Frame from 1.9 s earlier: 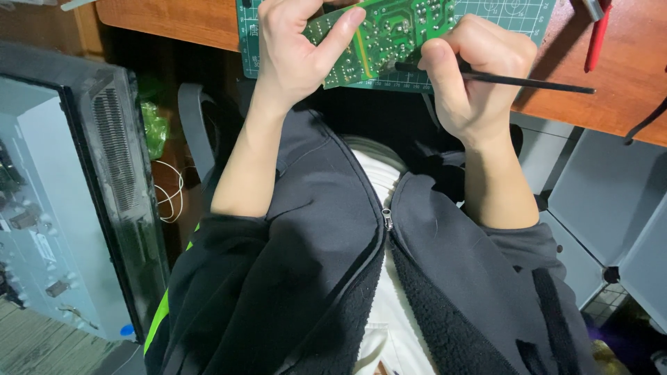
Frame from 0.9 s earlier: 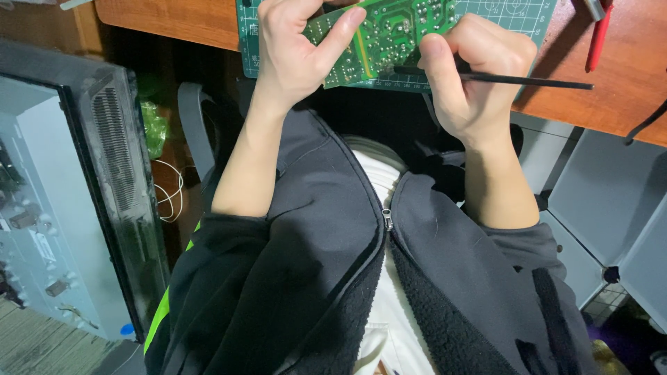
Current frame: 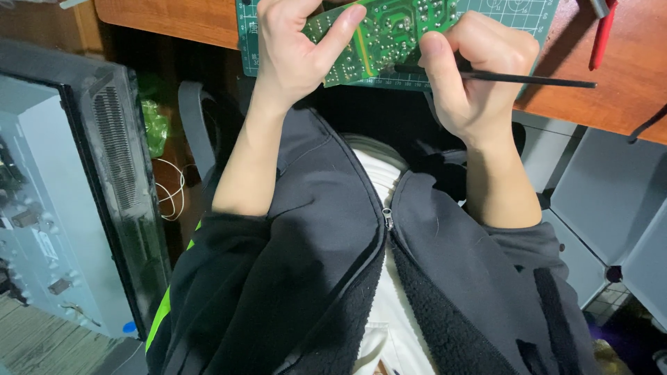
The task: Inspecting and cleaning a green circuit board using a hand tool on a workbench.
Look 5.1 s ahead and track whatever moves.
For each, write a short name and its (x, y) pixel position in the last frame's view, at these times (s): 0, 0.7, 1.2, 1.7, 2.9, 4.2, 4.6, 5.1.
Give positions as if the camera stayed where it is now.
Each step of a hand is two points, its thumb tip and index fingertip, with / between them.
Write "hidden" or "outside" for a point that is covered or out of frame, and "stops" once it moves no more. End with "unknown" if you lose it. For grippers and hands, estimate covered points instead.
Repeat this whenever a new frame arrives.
thin black brush: (495, 76) (495, 76) (494, 76) (495, 75) (507, 76) stops
left hand: (357, 10)/(351, 3) (358, 8)/(348, 8) (357, 7)/(353, 0) (357, 7)/outside (359, 8)/outside (357, 8)/outside (358, 8)/outside (358, 5)/outside
right hand: (432, 33)/(446, 69) (431, 33)/(446, 69) (432, 33)/(443, 69) (434, 33)/(443, 68) (479, 27)/(435, 65) (471, 29)/(431, 67) (483, 27)/(436, 63) (483, 34)/(438, 65)

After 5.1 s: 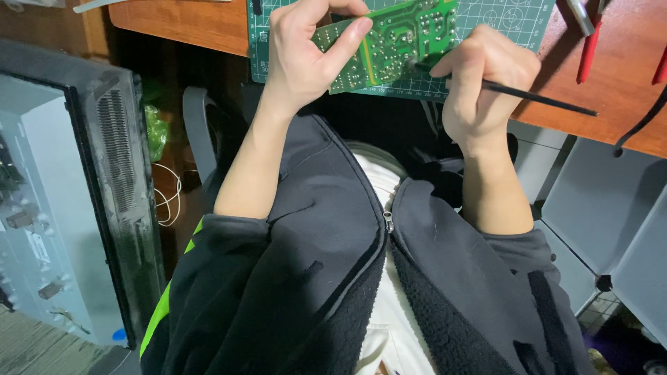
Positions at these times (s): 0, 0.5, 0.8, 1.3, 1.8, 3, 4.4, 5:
right hand: (479, 49)/(437, 77) (489, 51)/(442, 78) (489, 54)/(442, 82) (487, 54)/(439, 82) (478, 53)/(440, 89) (467, 52)/(438, 82) (463, 51)/(439, 84) (458, 50)/(440, 87)

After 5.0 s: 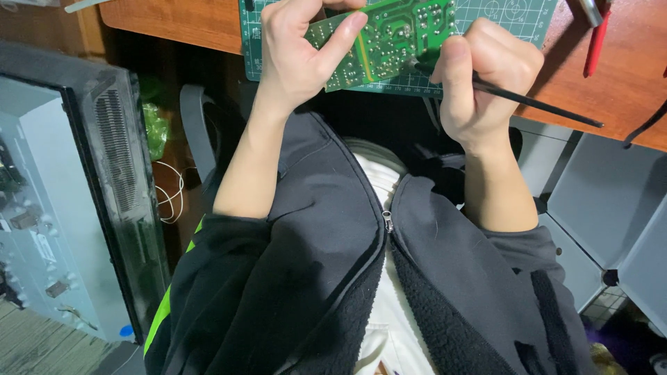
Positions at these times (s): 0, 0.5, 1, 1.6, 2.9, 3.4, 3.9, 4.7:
right hand: (458, 43)/(440, 81) (459, 39)/(443, 82) (455, 42)/(442, 83) (453, 41)/(443, 84) (451, 39)/(443, 86) (444, 40)/(439, 86) (453, 45)/(440, 82) (441, 40)/(441, 82)

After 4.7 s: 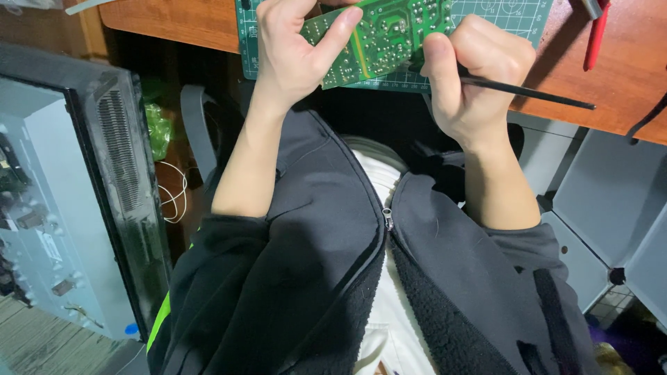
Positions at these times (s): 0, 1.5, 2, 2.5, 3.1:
right hand: (437, 35)/(438, 78) (437, 36)/(439, 79) (456, 37)/(436, 64) (459, 34)/(435, 67) (452, 36)/(438, 76)

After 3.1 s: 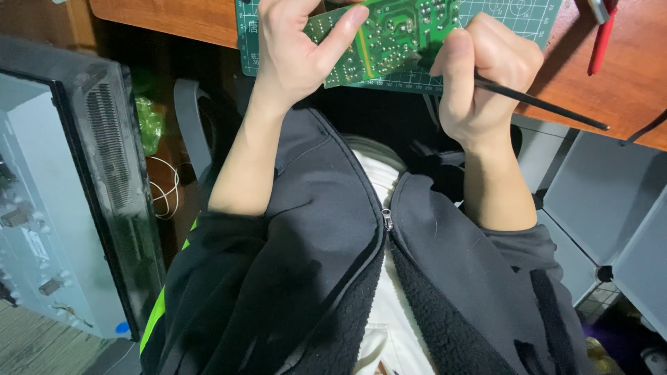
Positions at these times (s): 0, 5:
thin black brush: (509, 92) (517, 77)
right hand: (461, 37)/(442, 77) (474, 26)/(450, 76)

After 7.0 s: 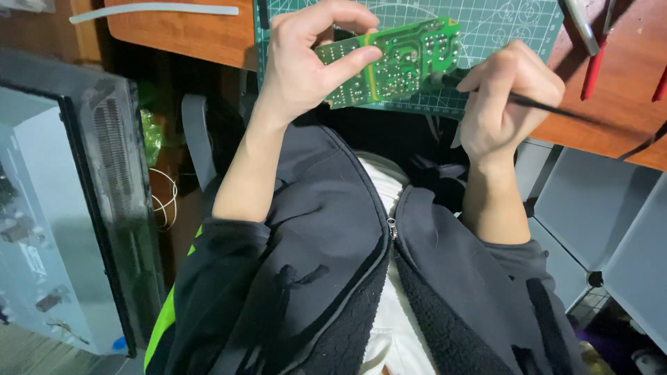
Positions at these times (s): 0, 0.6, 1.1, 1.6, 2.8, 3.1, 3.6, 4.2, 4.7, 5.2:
green circuit board: (389, 64) (382, 55) (363, 3) outside outside outside outside (359, 32) (361, 45) (359, 43)
thin black brush: (523, 101) (520, 104) (477, 45) (480, 57) (449, 82) (455, 69) (465, 83) (472, 95) (477, 99) (479, 97)
left hand: (378, 46)/(373, 29) (353, 69)/(339, 16) (354, 34)/outside (353, 26)/outside (345, 22)/outside (342, 28)/outside (338, 32)/outside (341, 67)/outside (343, 78)/(355, 8) (343, 74)/(356, 6)
right hand: (503, 53)/(460, 88) (516, 57)/(466, 85) outside/(431, 32) (468, 26)/(425, 39) (421, 31)/(402, 36) (420, 19)/(423, 24) (453, 32)/(428, 64) (454, 75)/(429, 57) (482, 73)/(429, 71) (485, 71)/(431, 79)

